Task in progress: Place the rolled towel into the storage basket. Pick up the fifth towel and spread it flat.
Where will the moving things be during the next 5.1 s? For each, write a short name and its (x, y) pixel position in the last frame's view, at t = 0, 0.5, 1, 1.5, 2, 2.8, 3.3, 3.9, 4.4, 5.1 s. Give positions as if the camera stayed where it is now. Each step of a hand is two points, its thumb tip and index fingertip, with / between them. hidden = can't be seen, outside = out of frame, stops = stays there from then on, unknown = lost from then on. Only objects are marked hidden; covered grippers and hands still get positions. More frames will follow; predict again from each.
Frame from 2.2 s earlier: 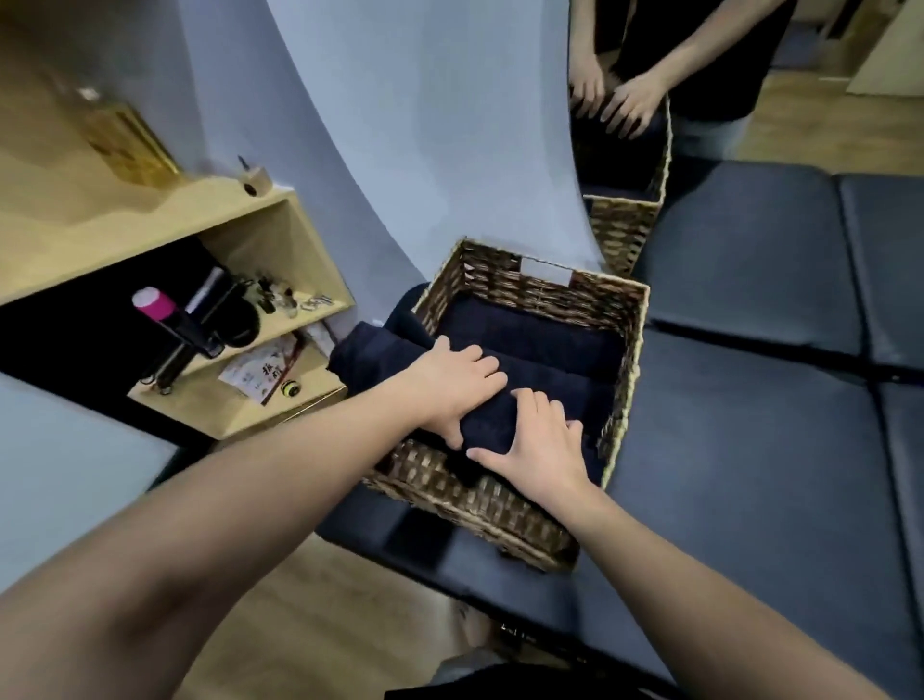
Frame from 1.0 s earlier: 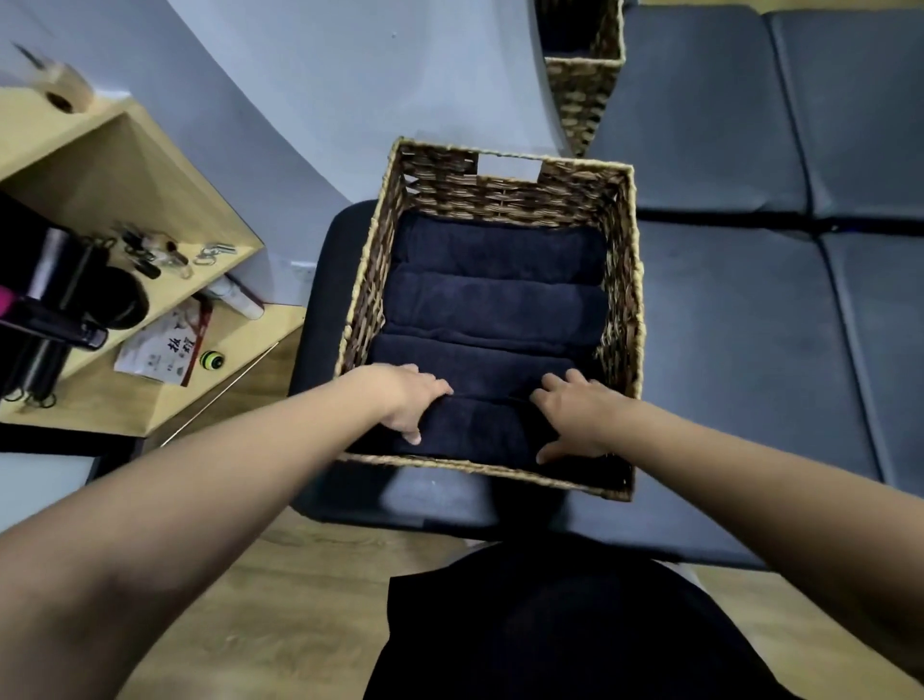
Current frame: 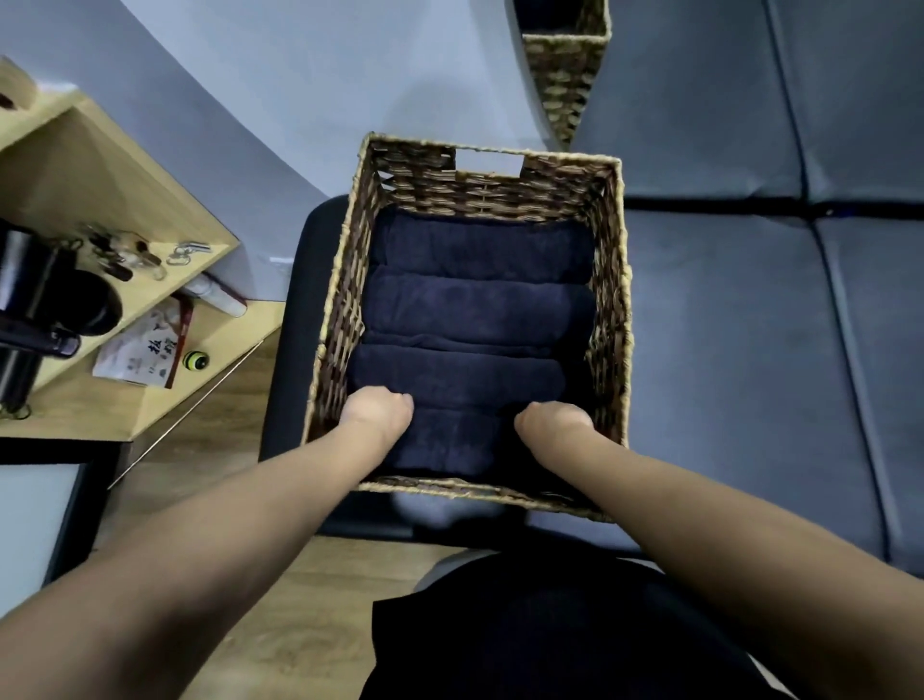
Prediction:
rolled navy towel: (459, 442) (477, 436) (477, 436) (477, 436) (477, 436) hidden hidden hidden hidden hidden
left hand: (387, 402)/(392, 403) (416, 398)/(407, 346) (510, 221)/(500, 114) (792, 248)/(830, 115) outside outside outside outside outside outside
right hand: (547, 429)/(533, 429) (518, 421)/(526, 381) (535, 263)/(580, 141) (823, 298)/(914, 182) outside outside outside outside outside outside

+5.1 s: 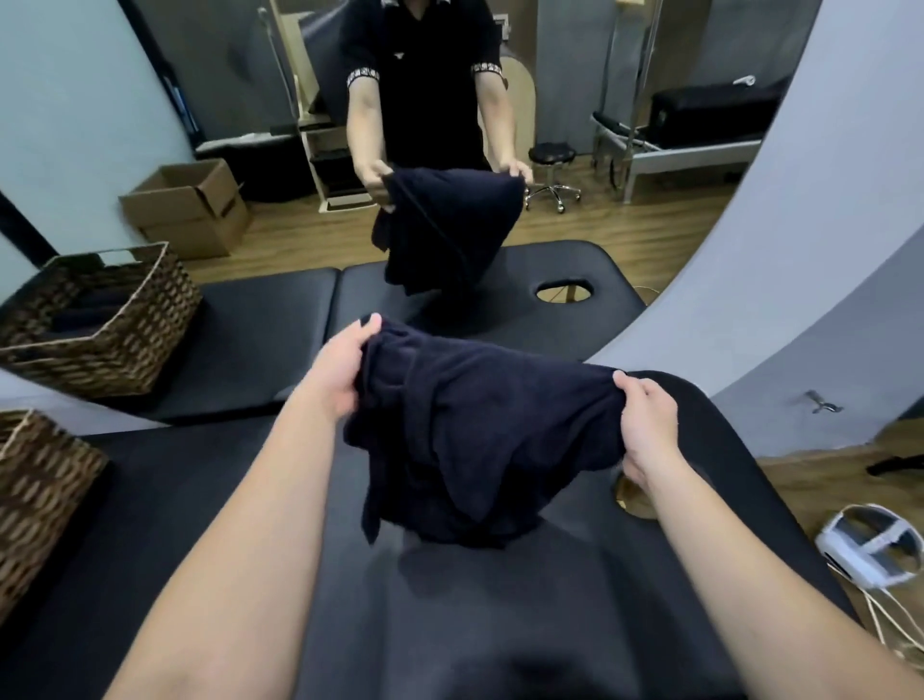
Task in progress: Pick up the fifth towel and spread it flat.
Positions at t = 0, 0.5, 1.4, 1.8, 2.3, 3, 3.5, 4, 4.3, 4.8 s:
navy towel with REFORM logo: (476, 433) (441, 456) (425, 459) (437, 397) (474, 446) (410, 437) (456, 443) (388, 409) (395, 451) (417, 541)
left hand: (378, 314)/(397, 326) (248, 310)/(259, 320) (471, 248)/(461, 254) (410, 207)/(419, 215) (395, 227)/(402, 250) (269, 203)/(263, 224) (378, 392)/(387, 396) (273, 196)/(286, 217) (291, 289)/(289, 314) (300, 544)/(311, 550)
right hand: (616, 373)/(612, 397) (587, 404)/(586, 412) (443, 387)/(489, 361) (509, 257)/(484, 250) (601, 288)/(578, 310) (421, 355)/(444, 362) (441, 267)/(440, 269) (496, 317)/(510, 325) (479, 316)/(473, 297) (510, 529)/(516, 548)

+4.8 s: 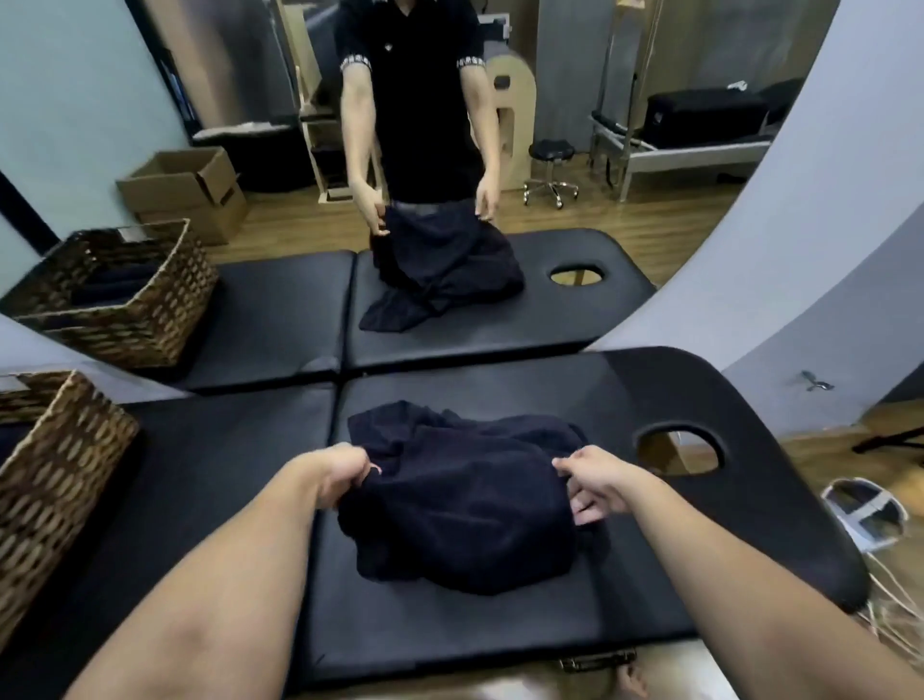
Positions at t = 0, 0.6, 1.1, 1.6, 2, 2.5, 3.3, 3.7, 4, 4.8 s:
navy towel with REFORM logo: (462, 494) (477, 483) (474, 435) (479, 456) (500, 416) (499, 393) (496, 509) (506, 508) (506, 476) (510, 540)
left hand: (361, 489)/(374, 494) (388, 446)/(393, 443) (343, 434)/(346, 429) (384, 372)/(390, 388) (396, 424)/(395, 452) (342, 349)/(361, 321) (390, 503)/(397, 536) (380, 531)/(360, 549) (373, 488)/(385, 499) (374, 562)/(376, 597)
right hand: (558, 475)/(563, 492) (580, 453)/(583, 463) (571, 399)/(555, 439) (603, 365)/(605, 376) (600, 420)/(598, 441) (671, 333)/(660, 336) (595, 533)/(599, 533) (626, 506)/(633, 524) (649, 481)/(647, 492) (594, 588)/(606, 606)

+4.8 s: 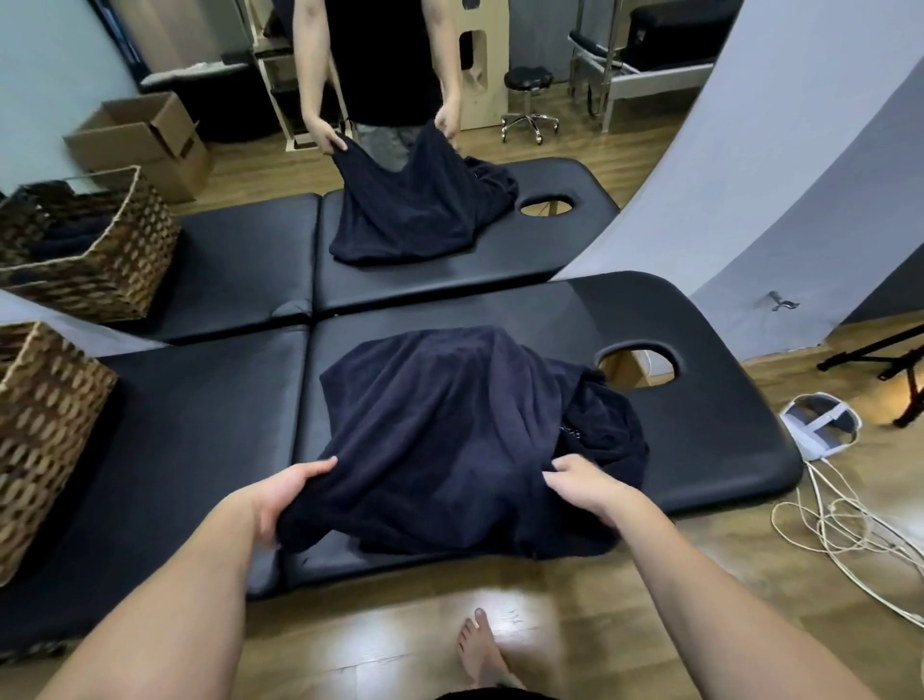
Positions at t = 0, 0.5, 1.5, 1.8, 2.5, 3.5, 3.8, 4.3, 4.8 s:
navy towel with REFORM logo: (465, 440) (496, 545) outside outside outside outside outside outside outside
left hand: (340, 466)/(344, 497) (322, 581)/(333, 592) unknown
right hand: (540, 475)/(552, 490) (641, 588)/(655, 577) outside unknown

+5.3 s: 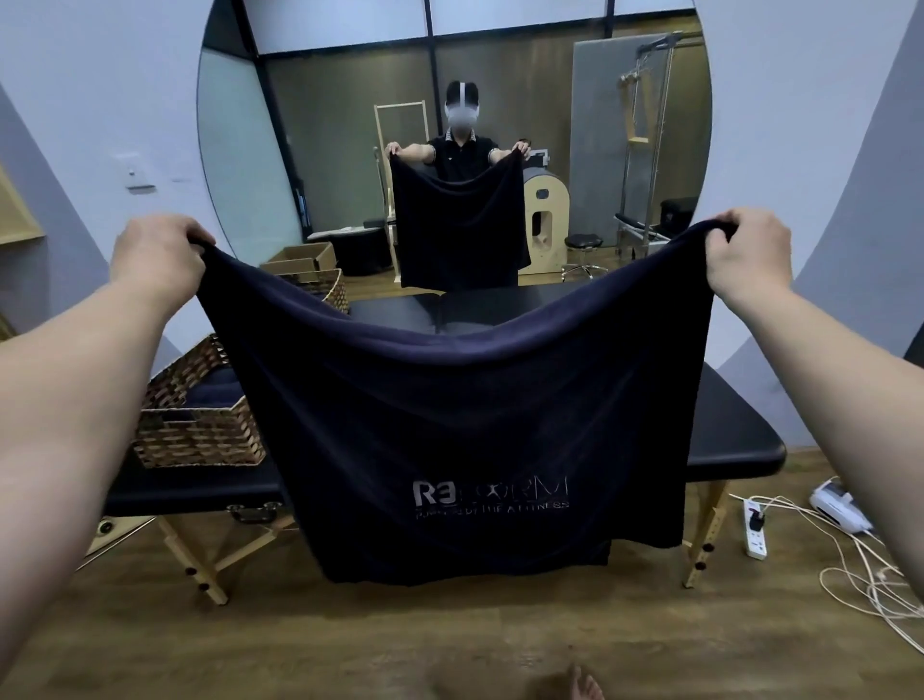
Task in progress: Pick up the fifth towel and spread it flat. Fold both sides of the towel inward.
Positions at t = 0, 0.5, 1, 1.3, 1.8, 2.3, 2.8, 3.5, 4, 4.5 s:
navy towel with REFORM logo: (474, 445) (490, 420) (480, 356) (479, 392) (478, 404) (484, 409) (482, 411) (485, 406) (484, 417) (484, 417)
left hand: (185, 248)/(208, 244) (277, 251)/(284, 248) (339, 294)/(337, 288) (368, 330)/(373, 335) (370, 353)/(371, 352) (411, 363)/(402, 356) (409, 366)/(408, 358) (423, 355)/(417, 352) (451, 382)/(439, 376) (452, 453)/(439, 441)
right hand: (728, 228)/(709, 223) (674, 248)/(669, 243) (605, 285)/(606, 288) (575, 331)/(571, 329) (566, 345)/(563, 344) (539, 356)/(547, 352) (529, 355)/(531, 348) (502, 357)/(503, 354) (495, 382)/(503, 373) (531, 441)/(542, 429)

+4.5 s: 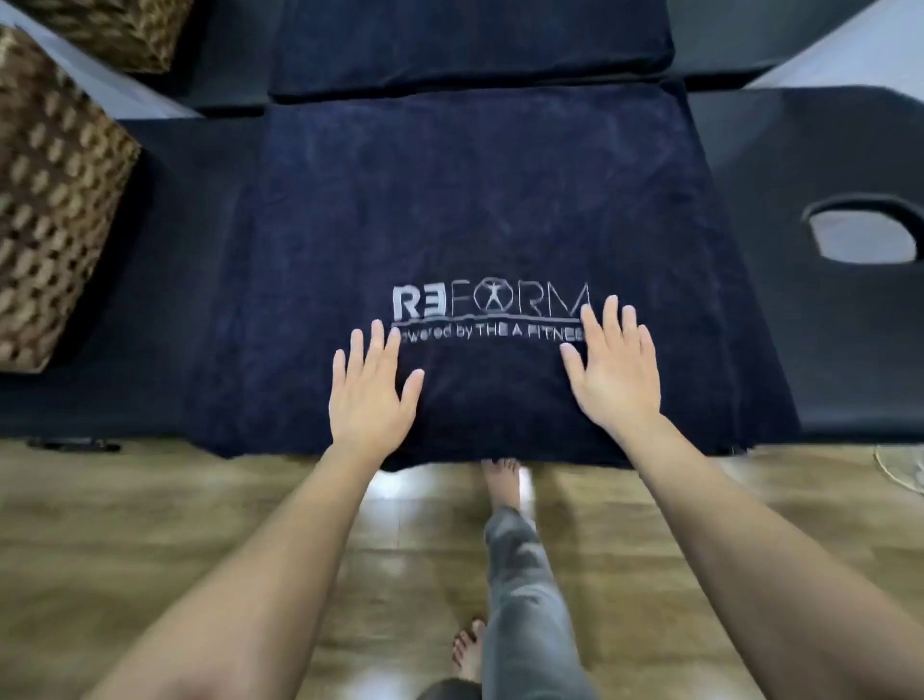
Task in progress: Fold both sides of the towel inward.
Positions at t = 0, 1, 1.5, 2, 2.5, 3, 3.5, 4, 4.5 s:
navy towel with REFORM logo: (484, 260) (484, 260) (490, 261) (487, 259) (463, 261) (454, 264) (454, 264) (458, 274) (480, 269)
left hand: (410, 375)/(385, 338) (718, 435)/(696, 402) (686, 424)/(709, 457) (704, 409)/(709, 402) (686, 453)/(686, 454) (705, 462)/(698, 471) (724, 370)/(674, 361) (550, 421)/(552, 448) (510, 409)/(507, 413)
right hand: (574, 352)/(597, 317) (717, 341)/(745, 325) (760, 358)/(770, 366) (753, 387)/(770, 384) (731, 407)/(737, 425) (743, 347)/(756, 369) (716, 251)/(718, 261) (700, 214)/(704, 225) (616, 270)/(608, 263)

